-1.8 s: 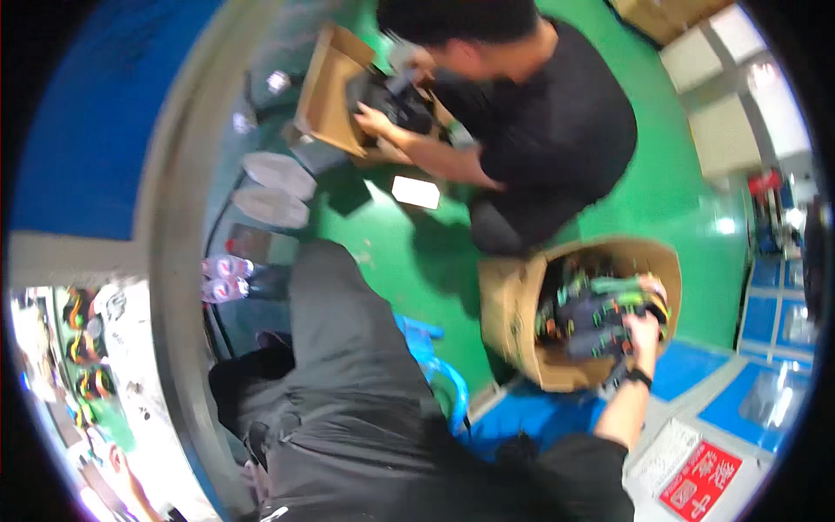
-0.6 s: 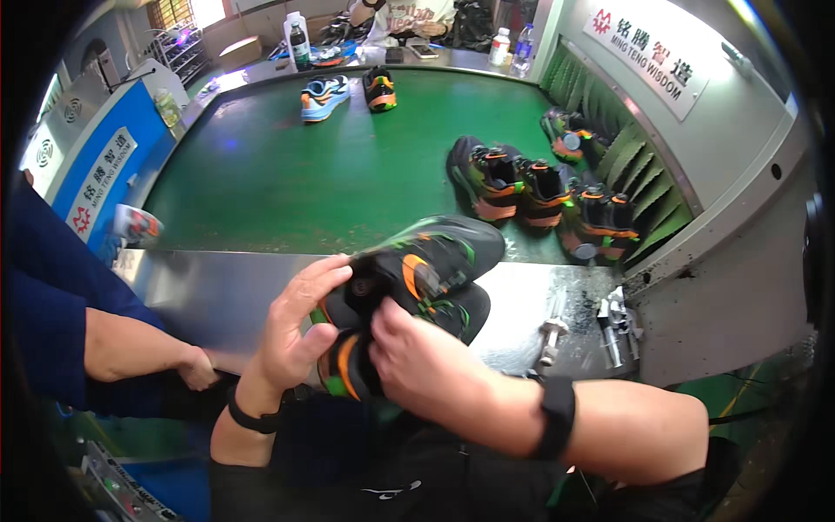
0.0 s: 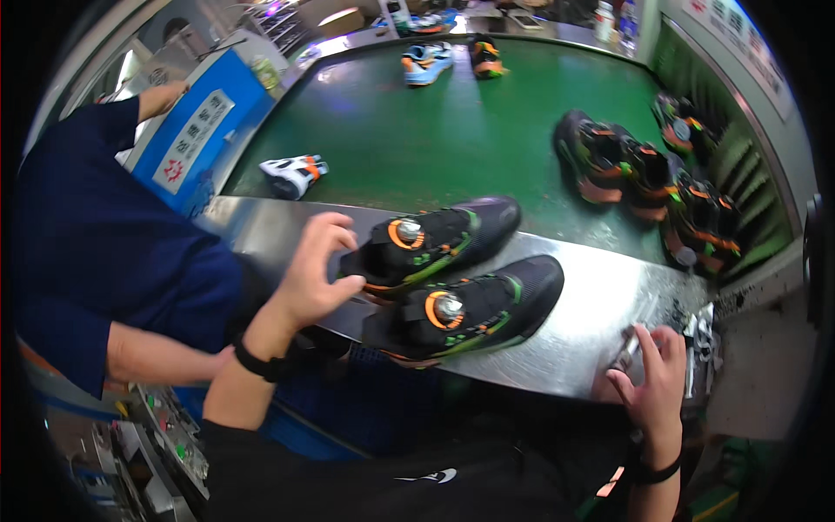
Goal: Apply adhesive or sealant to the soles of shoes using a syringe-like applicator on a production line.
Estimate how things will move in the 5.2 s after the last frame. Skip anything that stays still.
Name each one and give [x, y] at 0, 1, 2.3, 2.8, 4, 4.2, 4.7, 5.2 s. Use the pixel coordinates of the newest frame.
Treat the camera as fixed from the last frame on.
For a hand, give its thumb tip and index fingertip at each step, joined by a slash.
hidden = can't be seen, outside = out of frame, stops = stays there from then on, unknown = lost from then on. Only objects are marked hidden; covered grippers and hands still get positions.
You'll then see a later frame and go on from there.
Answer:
black, green and orange sneaker: [433, 243] [464, 243] [495, 276] [485, 283] [484, 283] [481, 286] [479, 281] [479, 246]
black, green and orange sneaker: [463, 313] [481, 319] [507, 356] [518, 370] [518, 384] [515, 386] [504, 385] [477, 338]
glue syringe with taped plunger: [628, 355] [672, 345] [665, 348] [627, 282] [617, 272] [622, 275] [633, 282] [685, 287]
left hand: [361, 283]/[354, 239] [388, 320]/[414, 295] [429, 333]/[446, 337] [437, 343]/[448, 340] [435, 347]/[445, 338] [428, 352]/[438, 348] [427, 348]/[439, 340] [407, 304]/[421, 291]
right hand: [611, 374]/[641, 332] [603, 409]/[646, 346] [673, 444]/[672, 367] [738, 375]/[672, 304] [730, 346]/[649, 290] [731, 349]/[653, 292] [739, 357]/[647, 297] [707, 367]/[695, 300]

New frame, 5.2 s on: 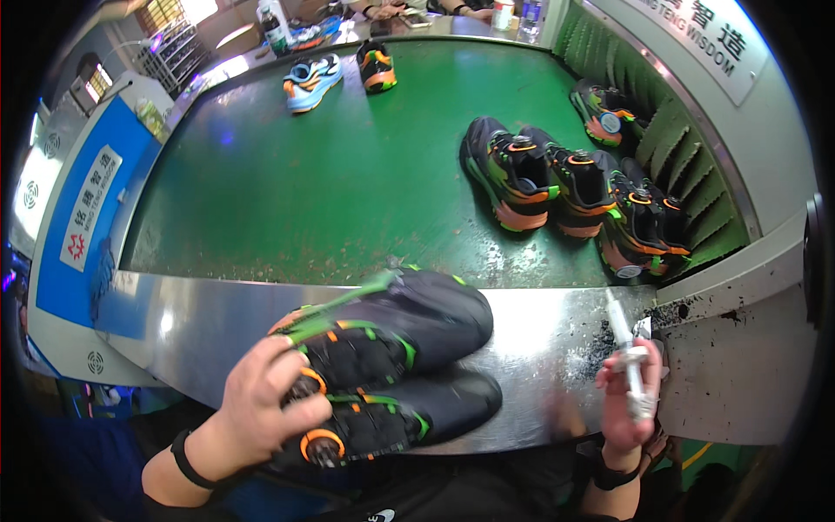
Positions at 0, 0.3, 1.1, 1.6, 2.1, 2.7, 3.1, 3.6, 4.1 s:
black, green and orange sneaker: [378, 329] [327, 141] [417, 119] [418, 108] [509, 101] [540, 100] stops
black, green and orange sneaker: [398, 418] [385, 175] [590, 123] stops
glue syringe with taped plunger: [628, 355] [608, 370] [546, 381] [536, 380] [542, 377] [565, 365] stops
left hand: [315, 412]/[323, 404] [298, 175]/[298, 144] [396, 178]/[379, 146] [447, 111]/[435, 102] [540, 87]/[531, 72] [441, 193]/[451, 134] [512, 398]/[550, 352] [518, 468]/[550, 460] [514, 418]/[532, 410]
right hand: [650, 431]/[639, 337] [607, 434]/[611, 348] [517, 418]/[552, 358] [505, 418]/[542, 362] [505, 412]/[543, 361] [523, 467]/[605, 414] outside outside outside

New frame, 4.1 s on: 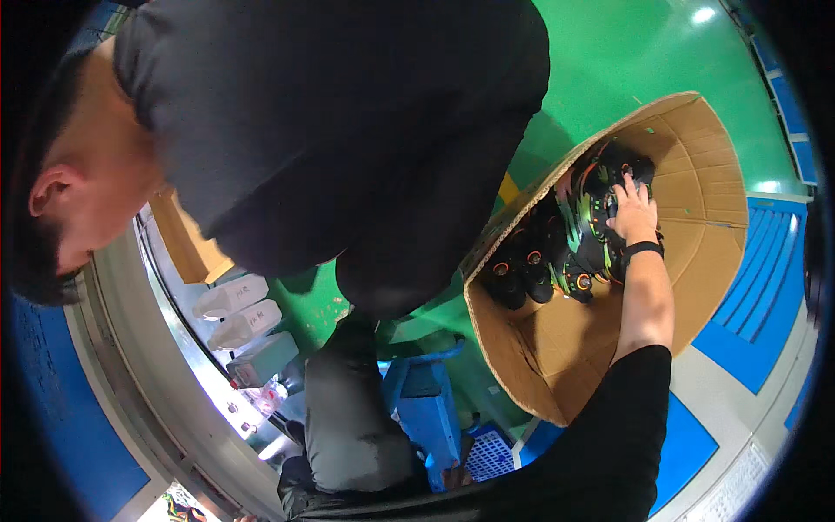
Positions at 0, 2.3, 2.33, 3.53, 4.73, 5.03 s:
left hand: outside/[251, 512] outside outside outside outside outside
right hand: [613, 227]/[619, 186] outside outside outside outside/[202, 509] outside/[214, 512]

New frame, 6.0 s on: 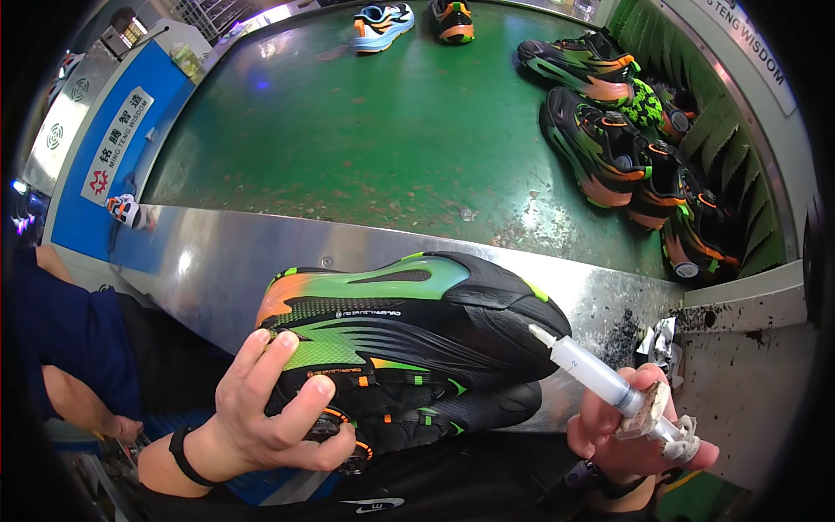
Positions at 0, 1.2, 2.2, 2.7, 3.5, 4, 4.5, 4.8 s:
black, green and orange sneaker: [411, 329] [408, 327] [412, 320] [414, 320] [395, 267] [358, 228] [384, 174] [440, 81]
black, green and orange sneaker: [450, 411] [445, 416] [443, 416] [446, 416] [427, 379] [414, 331] [451, 269] [507, 123]
glue syringe with taped plunger: [618, 394] [626, 403] [610, 440] [596, 450] [634, 380] [587, 378] stops
left hand: [331, 414]/[343, 425] [325, 416]/[335, 426] [316, 410]/[324, 418] [319, 411]/[329, 418] [319, 370]/[316, 341] [304, 349]/[277, 290] [319, 286]/[303, 228] [425, 124]/[406, 83]
right hand: [710, 459]/[637, 374] [712, 479]/[648, 392] outside/[629, 436] outside/[608, 454] [586, 465]/[638, 362] [538, 429]/[595, 364] [539, 432]/[596, 366] [539, 425]/[594, 359]

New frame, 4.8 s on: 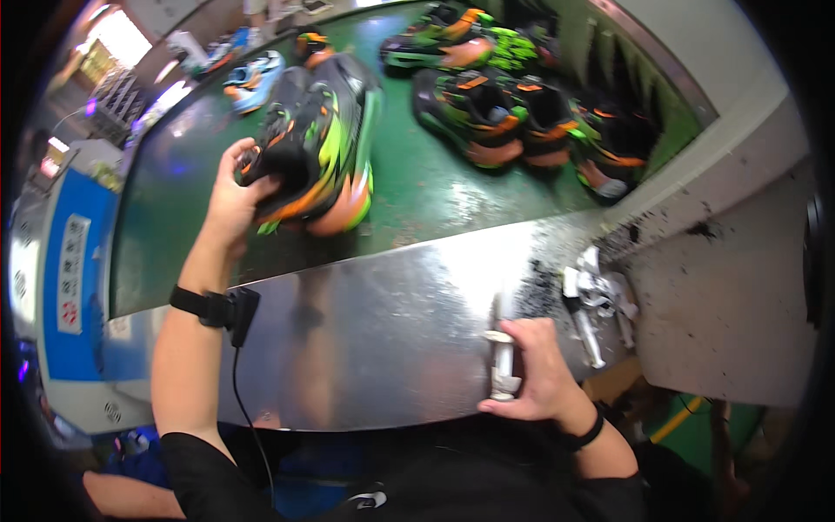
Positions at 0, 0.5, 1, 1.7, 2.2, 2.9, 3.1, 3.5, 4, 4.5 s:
black, green and orange sneaker: [277, 130] [314, 152] [321, 150] [273, 183] [290, 272] [314, 253] [324, 258] [319, 262] [334, 269] [330, 282]
black, green and orange sneaker: [326, 146] [404, 117] stops
left hand: [274, 175]/[254, 144] [285, 168]/[269, 153] [314, 154]/[282, 151] [241, 206]/[282, 179] [280, 304]/[331, 290] [281, 317]/[311, 277] [307, 319]/[293, 254] [334, 378]/[270, 261] [345, 389]/[256, 269] [299, 371]/[296, 279]

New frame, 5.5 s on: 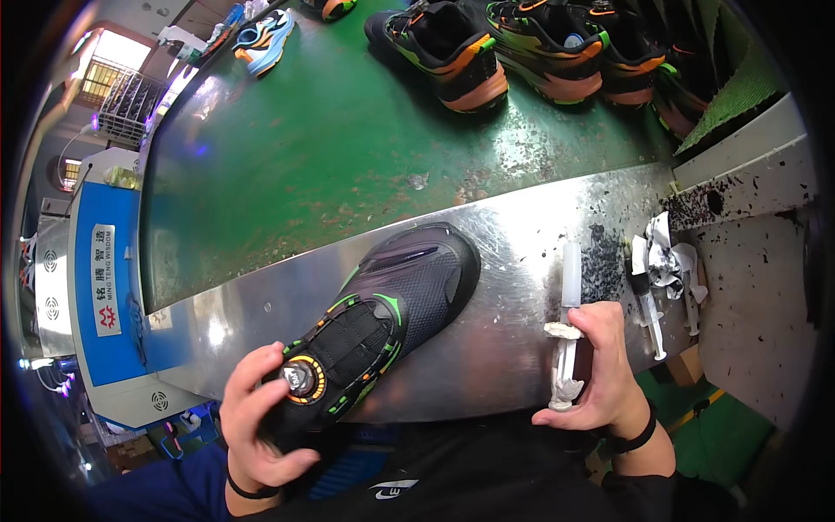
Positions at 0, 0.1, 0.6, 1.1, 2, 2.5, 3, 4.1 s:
black, green and orange sneaker: [372, 326] [375, 328] [356, 317] [392, 319] [393, 318] [397, 314] [375, 317] [345, 98]
glue syringe with taped plunger: [566, 333] [572, 333] [594, 341] [614, 368] [578, 327] [583, 341] [644, 291] [545, 319]
left hand: [320, 458]/[283, 380] [342, 437]/[299, 374] [294, 407]/[260, 330] [326, 405]/[303, 349] [330, 410]/[302, 359] [332, 401]/[306, 348] [357, 389]/[346, 330] [288, 108]/[282, 90]
right hand: [531, 416]/[568, 319] [536, 421]/[575, 317] [567, 459]/[588, 318] [645, 489]/[628, 346] [679, 411]/[587, 306] [674, 432]/[594, 323] [666, 341]/[644, 302] [508, 376]/[546, 302]

